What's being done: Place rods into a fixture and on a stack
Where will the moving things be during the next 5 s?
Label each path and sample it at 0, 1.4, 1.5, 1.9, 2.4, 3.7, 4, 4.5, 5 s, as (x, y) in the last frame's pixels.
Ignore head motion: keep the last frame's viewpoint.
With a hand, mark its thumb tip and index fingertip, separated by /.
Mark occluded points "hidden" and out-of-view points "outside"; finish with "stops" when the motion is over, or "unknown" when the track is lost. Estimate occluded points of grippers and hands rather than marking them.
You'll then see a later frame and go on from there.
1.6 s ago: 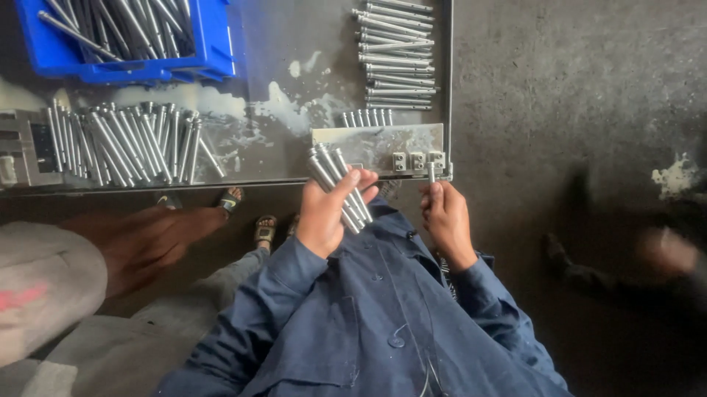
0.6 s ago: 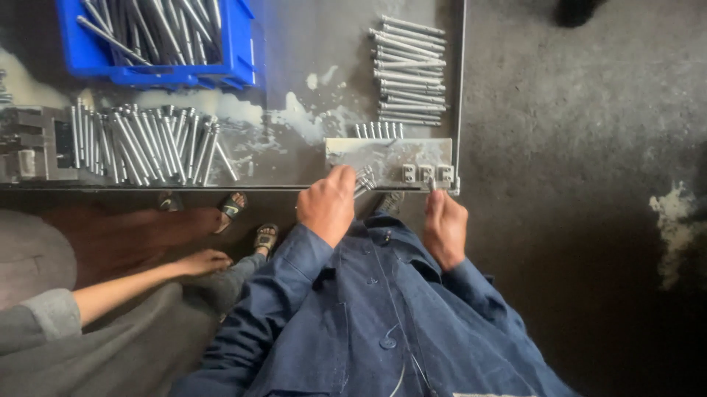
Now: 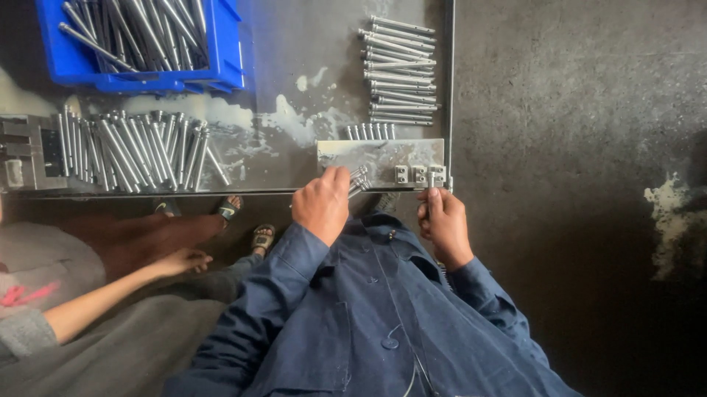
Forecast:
bundle of steel rods: (349, 187) (354, 185) (354, 185) (322, 178) (270, 201) (335, 198) (343, 179) (349, 185) (345, 184)
steel rod: (431, 189) (433, 191) (433, 189) (365, 120) hidden hidden hidden hidden hidden
steel rod: hidden hidden hidden hidden hidden (423, 188) (425, 186) (443, 172) (384, 137)
left hand: (340, 187)/(342, 179) (343, 185)/(345, 178) (343, 185)/(345, 178) (333, 188)/(320, 167) (280, 187)/(276, 179) (355, 193)/(349, 178) (347, 192)/(342, 168) (338, 208)/(339, 184) (345, 203)/(345, 175)
right hand: (435, 190)/(417, 198) (431, 187)/(411, 199) (434, 185)/(412, 202) (351, 140)/(345, 133) outside (422, 182)/(403, 200) (432, 174)/(412, 203) (446, 174)/(423, 196) (381, 140)/(378, 129)

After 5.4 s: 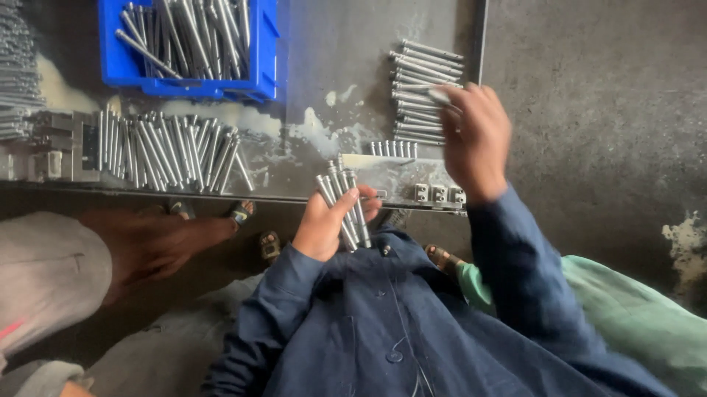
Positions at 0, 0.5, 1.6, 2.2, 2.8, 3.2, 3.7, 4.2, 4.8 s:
bundle of steel rods: (345, 207) (368, 206) (350, 201) (345, 202) (362, 204) (365, 204) (367, 207) stops
steel rod: (444, 99) (416, 89) stops
steel rod: hidden (404, 185) (435, 205) (442, 212) (448, 212) (442, 213) (440, 213) (432, 219) (440, 211)
left hand: (359, 192)/(360, 180) (389, 198)/(388, 186) (364, 184)/(361, 175) (357, 185)/(353, 179) (364, 216)/(364, 189) (364, 217)/(365, 190) (357, 217)/(363, 195) (357, 218)/(365, 194) (363, 217)/(368, 195)
right hand: (436, 104)/(435, 91) (408, 188)/(416, 174) (440, 209)/(419, 212) (445, 209)/(424, 225) (448, 212)/(429, 225) (443, 209)/(424, 218) (444, 208)/(421, 225) (442, 215)/(426, 224) (435, 208)/(418, 217)

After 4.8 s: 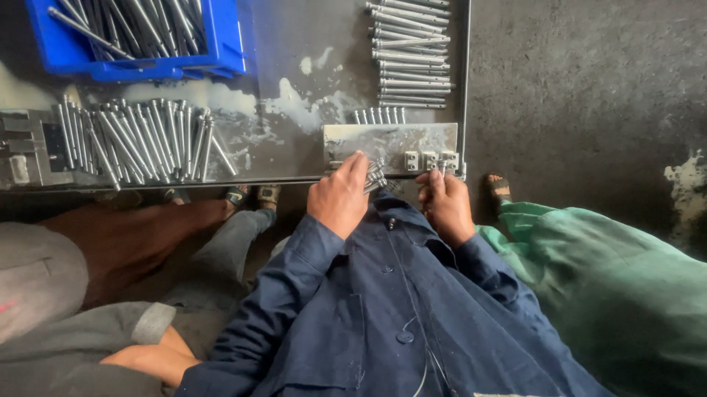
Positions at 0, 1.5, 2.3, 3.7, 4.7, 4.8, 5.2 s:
bundle of steel rods: (367, 180) (329, 186) (345, 186) (314, 191) (368, 193) (362, 196) (358, 175)
steel rod: hidden (380, 151) (434, 173) (417, 107) (410, 30) stops
left hand: (360, 189)/(363, 164) (360, 169)/(360, 150) (360, 165)/(355, 163) (320, 173)/(317, 164) (390, 181)/(392, 159) (383, 183)/(384, 162) (355, 188)/(360, 165)
right hand: (435, 172)/(417, 182) (363, 165)/(363, 153) (435, 170)/(410, 184) (409, 113)/(402, 104) (445, 183)/(423, 189) (439, 183)/(419, 192) (448, 179)/(431, 199)

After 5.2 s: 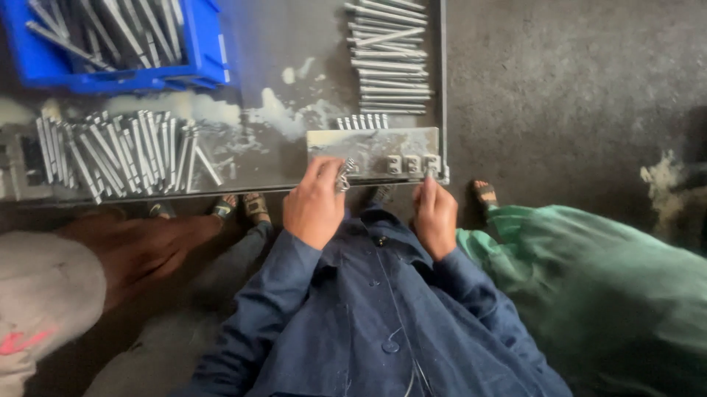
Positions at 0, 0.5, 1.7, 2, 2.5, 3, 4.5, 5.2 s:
bundle of steel rods: (342, 176) (342, 177) (356, 193) (348, 170) (341, 182) (341, 175) stops
steel rod: (429, 182) (407, 130) hidden hidden hidden hidden hidden hidden
steel rod: hidden hidden (398, 164) (418, 174) (426, 177) (424, 173) (425, 173) (434, 183)
left hand: (340, 189)/(344, 167) (341, 187)/(345, 165) (378, 172)/(386, 157) (348, 179)/(350, 158) (340, 175)/(343, 163) (344, 164)/(343, 162) (346, 159)/(346, 158) (347, 160)/(348, 158)
right hand: (430, 179)/(415, 199) (390, 124)/(394, 127) (398, 172)/(398, 159) (421, 180)/(403, 189) (428, 170)/(408, 191) (429, 166)/(409, 184) (427, 170)/(407, 177) (399, 187)/(410, 199)

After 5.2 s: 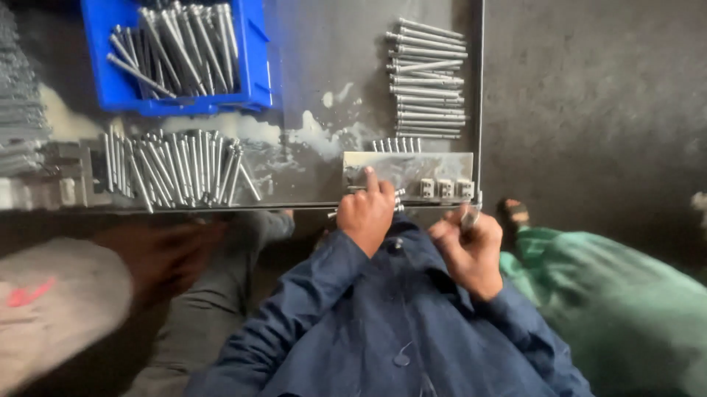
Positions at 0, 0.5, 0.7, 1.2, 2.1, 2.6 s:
bundle of steel rods: (373, 204) (317, 190) (298, 197) (383, 218) (380, 202) (386, 200)
steel rod: (468, 221) (209, 8) hidden hidden hidden hidden
steel rod: hidden hidden hidden (423, 178) (464, 197) (468, 194)
left hand: (377, 191)/(379, 188) (326, 182)/(338, 175) (293, 164)/(303, 159) (405, 196)/(408, 166) (382, 204)/(389, 178) (398, 188)/(400, 184)
right hand: (431, 223)/(442, 234) (200, 16)/(205, 20) (176, 28)/outside (416, 194)/(434, 159) (467, 197)/(447, 206) (474, 192)/(450, 206)

